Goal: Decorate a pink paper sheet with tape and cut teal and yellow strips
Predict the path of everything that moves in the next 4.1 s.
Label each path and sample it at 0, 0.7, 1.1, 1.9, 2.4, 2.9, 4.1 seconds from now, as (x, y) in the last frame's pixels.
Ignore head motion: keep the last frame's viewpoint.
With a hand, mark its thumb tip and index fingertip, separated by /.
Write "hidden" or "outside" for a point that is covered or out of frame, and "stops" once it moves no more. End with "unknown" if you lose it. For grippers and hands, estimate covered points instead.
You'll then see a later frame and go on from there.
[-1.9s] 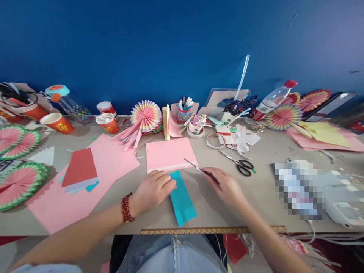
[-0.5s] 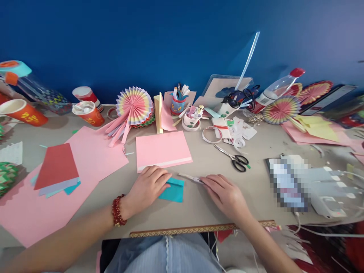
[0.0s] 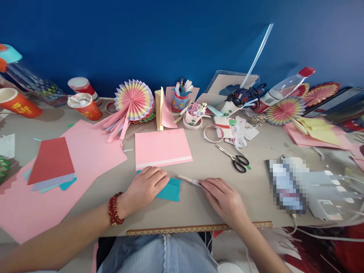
teal paper sheet: (161, 187) (160, 188) (159, 187) (159, 186) (159, 191) (156, 198) (157, 178)
left hand: (164, 183)/(168, 181) (163, 183)/(166, 182) (162, 181)/(164, 180) (165, 182)/(168, 177) (165, 188)/(169, 183) (163, 221)/(166, 202) (161, 187)/(166, 183)

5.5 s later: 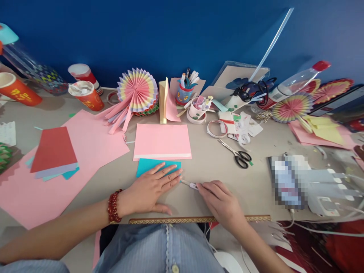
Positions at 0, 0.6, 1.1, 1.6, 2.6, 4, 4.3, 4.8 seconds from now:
teal paper sheet: (159, 169) (159, 169) (160, 171) (159, 171) (159, 171) (168, 171) stops
small craft knife: (193, 186) (190, 186) (189, 187) (182, 186) (174, 185) (179, 185) (178, 184) (175, 185)
left hand: (174, 216)/(184, 179) (174, 217)/(183, 179) (166, 214)/(176, 177) (165, 215)/(175, 177) (154, 217)/(168, 177) (163, 225)/(170, 177) (153, 216)/(164, 177) unknown
right hand: (207, 192)/(196, 187) (202, 193)/(192, 188) (199, 192)/(191, 187) (193, 193)/(186, 187) (184, 192)/(176, 187) (188, 190)/(179, 186) (188, 190)/(180, 187) (183, 192)/(176, 187)

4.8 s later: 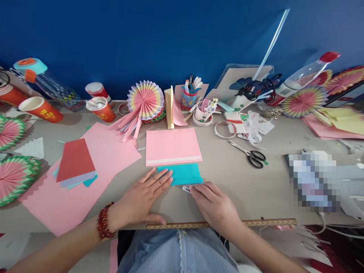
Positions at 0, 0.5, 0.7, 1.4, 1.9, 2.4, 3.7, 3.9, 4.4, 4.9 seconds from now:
small craft knife: (187, 189) (182, 189) (182, 190) (178, 189) (176, 190) (176, 189) (174, 190) (171, 192) (220, 176) (218, 170)
right hand: (197, 195)/(189, 191) (192, 195)/(185, 191) (192, 195)/(185, 191) (187, 196)/(181, 192) (186, 195)/(180, 192) (186, 195)/(180, 192) (185, 196)/(178, 192) (180, 198)/(174, 195) (227, 184)/(223, 170) (225, 177)/(220, 169)

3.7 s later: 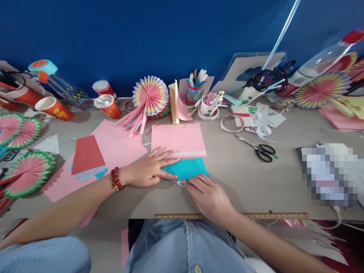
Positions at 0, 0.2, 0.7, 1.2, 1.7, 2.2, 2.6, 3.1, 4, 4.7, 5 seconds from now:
teal paper sheet: (184, 169) (185, 169) (186, 170) (185, 171) (185, 171) (185, 171) (185, 171) (185, 171) (185, 171) (184, 193) (181, 193)
small craft knife: (181, 183) (178, 184) (227, 169) (225, 164) (225, 163) (229, 162) (228, 162) (227, 162) (226, 162) (224, 165) (223, 167)
thin teal paper strip: hidden hidden hidden (174, 153) (153, 131) (128, 138) (128, 142) (120, 144) (128, 146) stops
left hand: (159, 175)/(179, 179) (158, 175)/(178, 179) (173, 180)/(176, 180) (161, 144)/(169, 141) (142, 127)/(143, 128) (121, 138)/(123, 137) (115, 146)/(117, 145) (113, 149)/(112, 145) (172, 185)/(174, 173) (176, 180)/(173, 174) (180, 184)/(178, 180)
right hand: (191, 188)/(185, 185) (187, 190)/(181, 187) (234, 177)/(230, 163) (232, 170)/(227, 162) (232, 171)/(228, 162) (236, 171)/(232, 162) (236, 170)/(230, 162) (235, 170)/(230, 161) (233, 170)/(228, 162) (234, 173)/(228, 165) (232, 174)/(225, 166)

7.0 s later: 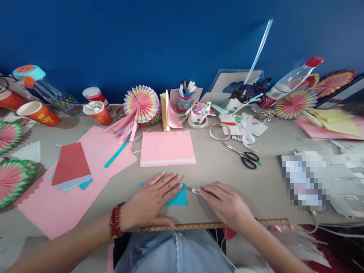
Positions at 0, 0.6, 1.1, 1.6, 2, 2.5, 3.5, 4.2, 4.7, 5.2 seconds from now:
small craft knife: (196, 190) (192, 190) (189, 191) (188, 192) (185, 192) (182, 193) (175, 192) (171, 192) (168, 192) (167, 192)
left hand: (175, 230)/(184, 187) (175, 229)/(182, 184) (168, 227)/(178, 183) (167, 229)/(178, 184) (167, 226)/(177, 183) (163, 222)/(174, 182) (159, 224)/(170, 183) unknown
right hand: (208, 195)/(196, 190) (203, 196)/(192, 191) (201, 196)/(191, 191) (199, 197)/(190, 192) (195, 198)/(187, 193) (192, 198)/(184, 193) (184, 199)/(177, 193) (181, 199)/(174, 194) (176, 199)/(170, 194) (176, 199)/(170, 194)

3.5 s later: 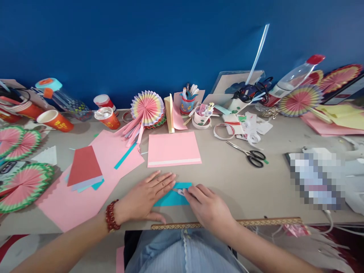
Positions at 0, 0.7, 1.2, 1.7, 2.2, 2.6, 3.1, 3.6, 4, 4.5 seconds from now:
small craft knife: (182, 192) (179, 192) (175, 192) (175, 192) (170, 192) (170, 192) (170, 192) (169, 192) (165, 192) (157, 211)
right hand: (191, 199)/(185, 193) (188, 199)/(181, 193) (184, 199)/(177, 194) (184, 198)/(177, 194) (177, 199)/(173, 194) (178, 198)/(172, 194) (178, 198)/(172, 193) (177, 197)/(171, 194) (172, 197)/(168, 194) (168, 211)/(163, 209)

